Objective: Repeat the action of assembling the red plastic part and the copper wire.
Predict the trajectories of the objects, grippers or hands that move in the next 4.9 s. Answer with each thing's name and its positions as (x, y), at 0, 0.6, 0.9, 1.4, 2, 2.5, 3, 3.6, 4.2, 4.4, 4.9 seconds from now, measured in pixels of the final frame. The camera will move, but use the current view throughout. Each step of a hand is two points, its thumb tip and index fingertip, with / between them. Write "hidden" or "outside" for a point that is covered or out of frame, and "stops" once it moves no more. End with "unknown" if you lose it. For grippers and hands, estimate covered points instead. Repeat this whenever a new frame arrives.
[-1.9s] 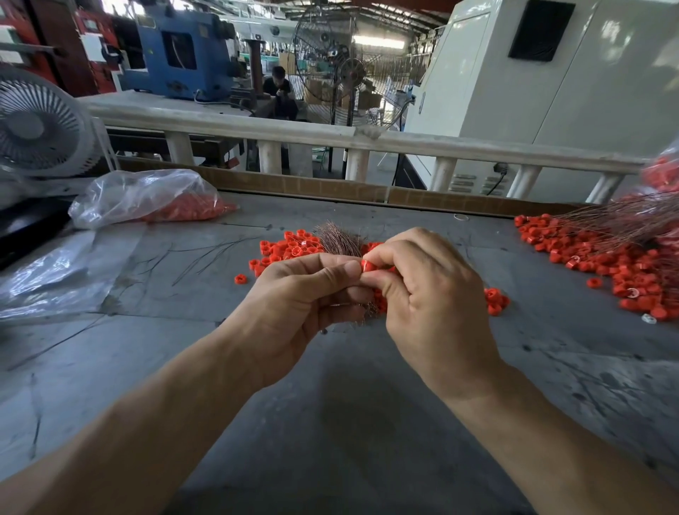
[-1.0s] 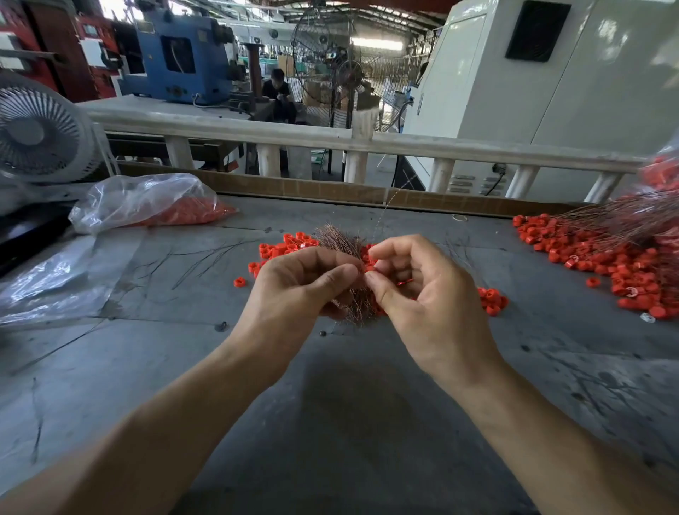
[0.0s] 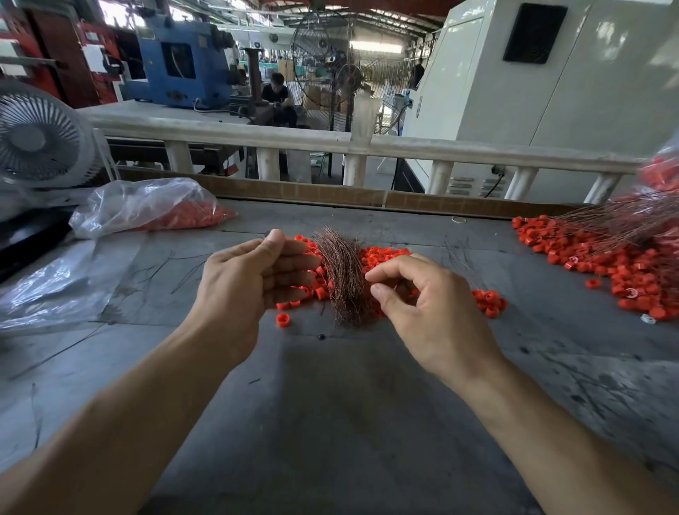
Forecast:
red plastic part with copper wire: (371, 281) (412, 262) (499, 266) (485, 294) (477, 294) (477, 294) (477, 294) hidden hidden hidden hidden
red plastic cap: hidden hidden hidden hidden hidden hidden hidden hidden (298, 275) (331, 271) (347, 266)
thin copper wire: hidden hidden hidden hidden hidden hidden (349, 278) (449, 223) (406, 278) (399, 268) (377, 268)
left hand: (281, 233)/(304, 250) (295, 240)/(308, 253) (295, 256)/(305, 257) (295, 265)/(305, 266) (326, 288)/(324, 281) (348, 286)/(338, 287) (345, 273)/(339, 285) (281, 280)/(286, 283) (307, 279)/(301, 270) (336, 284)/(336, 268) (351, 283)/(350, 260)
right hand: (376, 287)/(367, 280) (412, 261)/(410, 256) (499, 260)/(498, 270) (489, 278)/(488, 292) (367, 292)/(358, 272) (358, 289)/(349, 272) (351, 284)/(344, 278) (457, 222)/(449, 214) (402, 256)/(398, 261) (396, 256)/(395, 265) (377, 264)/(383, 276)

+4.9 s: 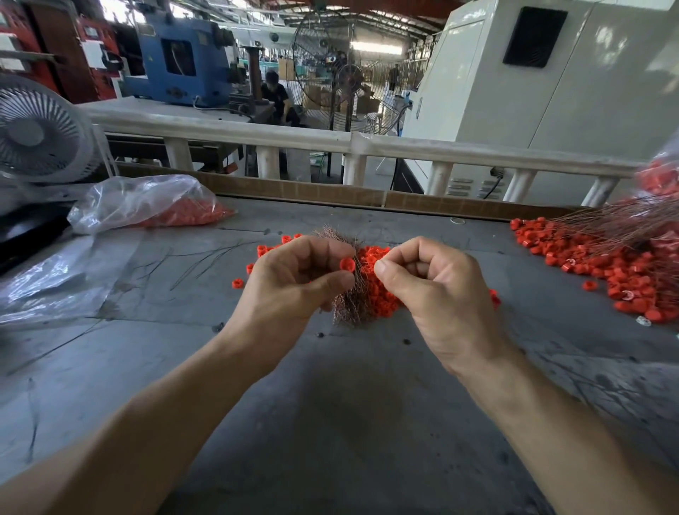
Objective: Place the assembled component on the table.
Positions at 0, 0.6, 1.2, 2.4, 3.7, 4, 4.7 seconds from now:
thin copper wire: (377, 267) (363, 271) (364, 273) (356, 285) (301, 360) stops
left hand: (350, 282)/(350, 259) (354, 283)/(358, 258) (352, 275)/(364, 253) (346, 272)/(355, 262) (344, 273)/(349, 267) (344, 273)/(349, 267) (349, 272)/(356, 263)
right hand: (377, 263)/(383, 275) (365, 272)/(361, 279) (367, 274)/(363, 279) (362, 291)/(350, 281) (402, 290)/(408, 296) (400, 283)/(406, 288) (374, 277)/(372, 273)

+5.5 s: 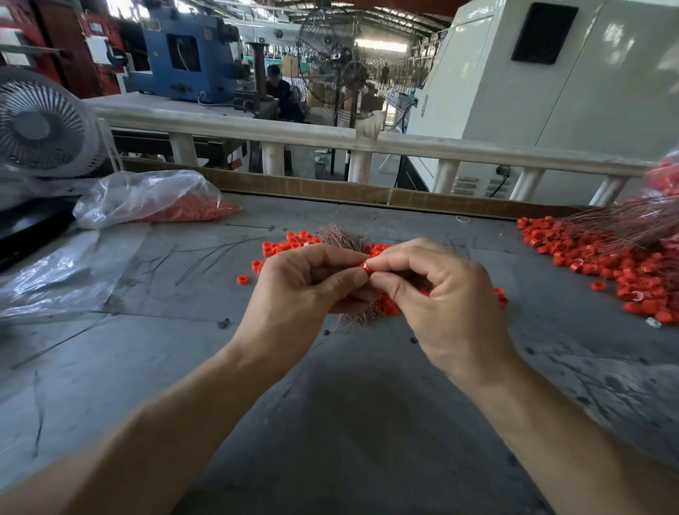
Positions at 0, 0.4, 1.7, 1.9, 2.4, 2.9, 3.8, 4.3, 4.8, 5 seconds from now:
red plastic cap: (366, 268) (367, 265) (374, 262) (373, 262) (367, 273) (368, 293) (392, 282) (487, 290) hidden hidden
thin copper wire: hidden hidden hidden hidden (344, 255) (333, 264) (379, 272) (474, 265) hidden hidden
left hand: (361, 277)/(367, 265) (363, 271)/(372, 270) (353, 263)/(370, 278) (352, 258)/(371, 279) (352, 266)/(360, 269) (313, 246)/(314, 247) (267, 226)/(288, 239) (299, 273)/(292, 286) (307, 299)/(291, 304) (307, 315)/(289, 309)
right hand: (372, 278)/(367, 267) (367, 277)/(370, 265) (374, 262)/(381, 265) (368, 268)/(374, 260) (362, 283)/(360, 261) (363, 298)/(364, 292) (391, 285)/(386, 275) (490, 280)/(486, 280) (409, 283)/(406, 279) (368, 302)/(380, 294)

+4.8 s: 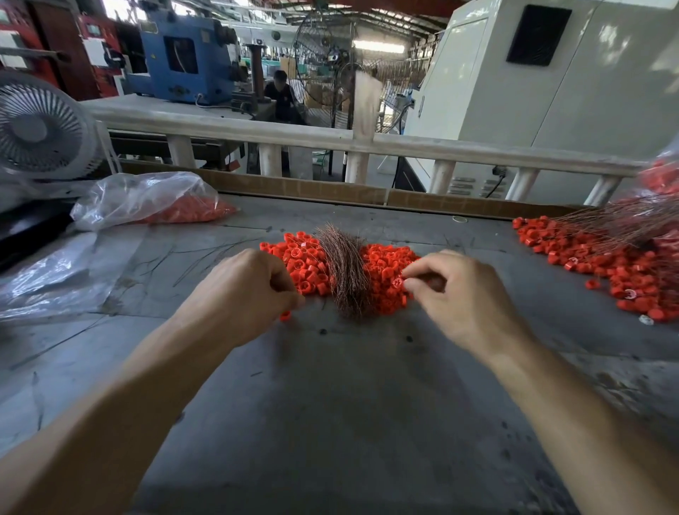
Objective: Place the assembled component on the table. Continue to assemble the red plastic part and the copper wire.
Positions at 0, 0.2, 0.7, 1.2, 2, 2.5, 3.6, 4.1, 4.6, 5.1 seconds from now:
red plastic cap: (285, 315) (294, 311) (315, 298) (338, 285) (350, 275) (356, 272) (352, 274) (358, 274) stops
thin copper wire: hidden hidden (368, 294) (440, 228) (417, 253) (376, 270) (365, 278) (366, 280) (367, 286) (372, 280)
left hand: (304, 299)/(288, 304) (304, 314)/(286, 309) (321, 293)/(320, 285) (342, 293)/(345, 281) (352, 288)/(358, 269) (355, 289)/(368, 262) (358, 292)/(350, 271) (354, 288)/(358, 270) (357, 288)/(359, 269) (349, 280)/(360, 262)
right hand: (405, 282)/(402, 278) (364, 301)/(376, 293) (371, 289)/(378, 293) (452, 215)/(441, 225) (427, 250)/(416, 248) (382, 272)/(379, 269) (370, 279)/(368, 285) (369, 279)/(370, 284) (369, 281)/(370, 289) (378, 278)/(370, 285)

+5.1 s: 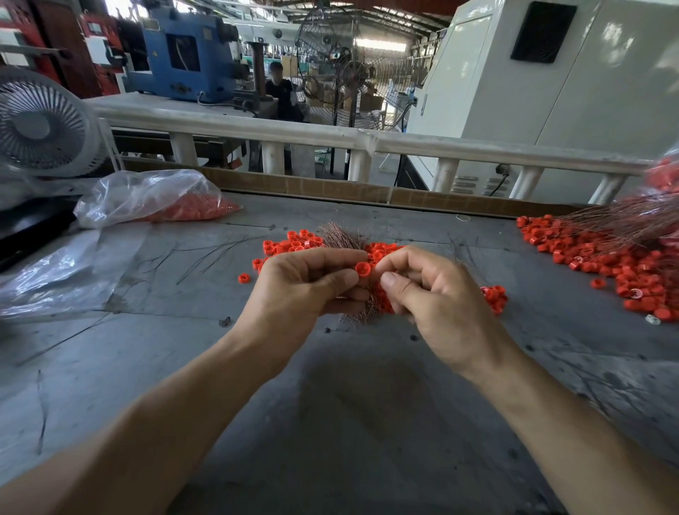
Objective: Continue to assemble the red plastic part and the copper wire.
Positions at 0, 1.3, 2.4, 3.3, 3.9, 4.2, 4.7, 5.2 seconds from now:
thin copper wire: (377, 278) (367, 313) (368, 306) hidden hidden hidden hidden hidden
left hand: (354, 278)/(365, 260) (353, 271)/(355, 264) (361, 276)/(363, 267) (363, 280)/(366, 269) (360, 274)/(370, 274) (358, 276)/(368, 279) (354, 273)/(369, 279) (350, 258)/(375, 289)
right hand: (383, 276)/(375, 283) (406, 292)/(414, 302) (372, 273)/(373, 268) (371, 277)/(366, 268) (369, 281)/(369, 270) (370, 284)/(371, 274) (367, 276)/(379, 277) (357, 280)/(357, 268)

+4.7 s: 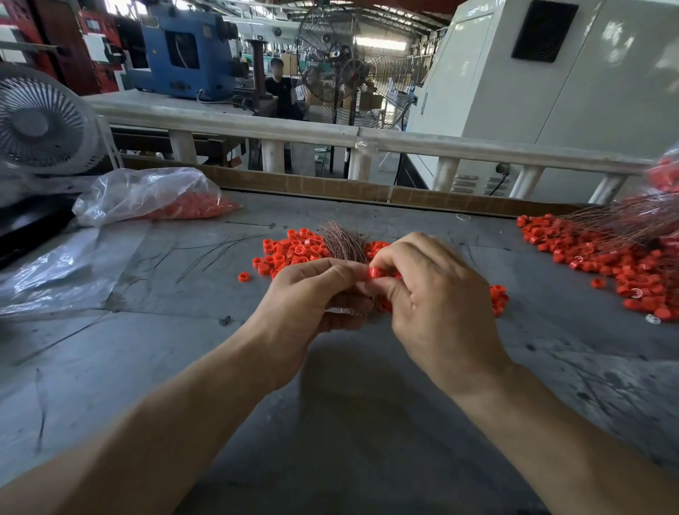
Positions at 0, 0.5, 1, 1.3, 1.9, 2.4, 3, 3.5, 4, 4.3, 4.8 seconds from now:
red plastic cap: (375, 272) (362, 273) (371, 276) (367, 279) (464, 259) (474, 274) hidden hidden hidden hidden hidden
thin copper wire: hidden hidden (342, 256) (343, 263) (452, 254) (465, 257) hidden hidden hidden hidden hidden
thin copper wire: hidden hidden hidden hidden hidden hidden hidden hidden (355, 284) (355, 284) (364, 258)
left hand: (357, 272)/(372, 278) (353, 257)/(377, 288) (343, 260)/(348, 260) (339, 260)/(343, 262) (318, 256)/(326, 262) (314, 266)/(323, 266) (288, 271)/(307, 248) (276, 258)/(301, 246) (283, 276)/(286, 277) (268, 288)/(281, 289) (274, 287)/(280, 290)
right hand: (369, 275)/(382, 276) (360, 279)/(360, 267) (365, 282)/(360, 263) (367, 286)/(362, 280) (459, 255)/(460, 255) (468, 270)/(471, 269) (404, 282)/(394, 255) (380, 289)/(371, 275) (363, 289)/(364, 283) (362, 285)/(363, 285) (380, 260)/(375, 257)

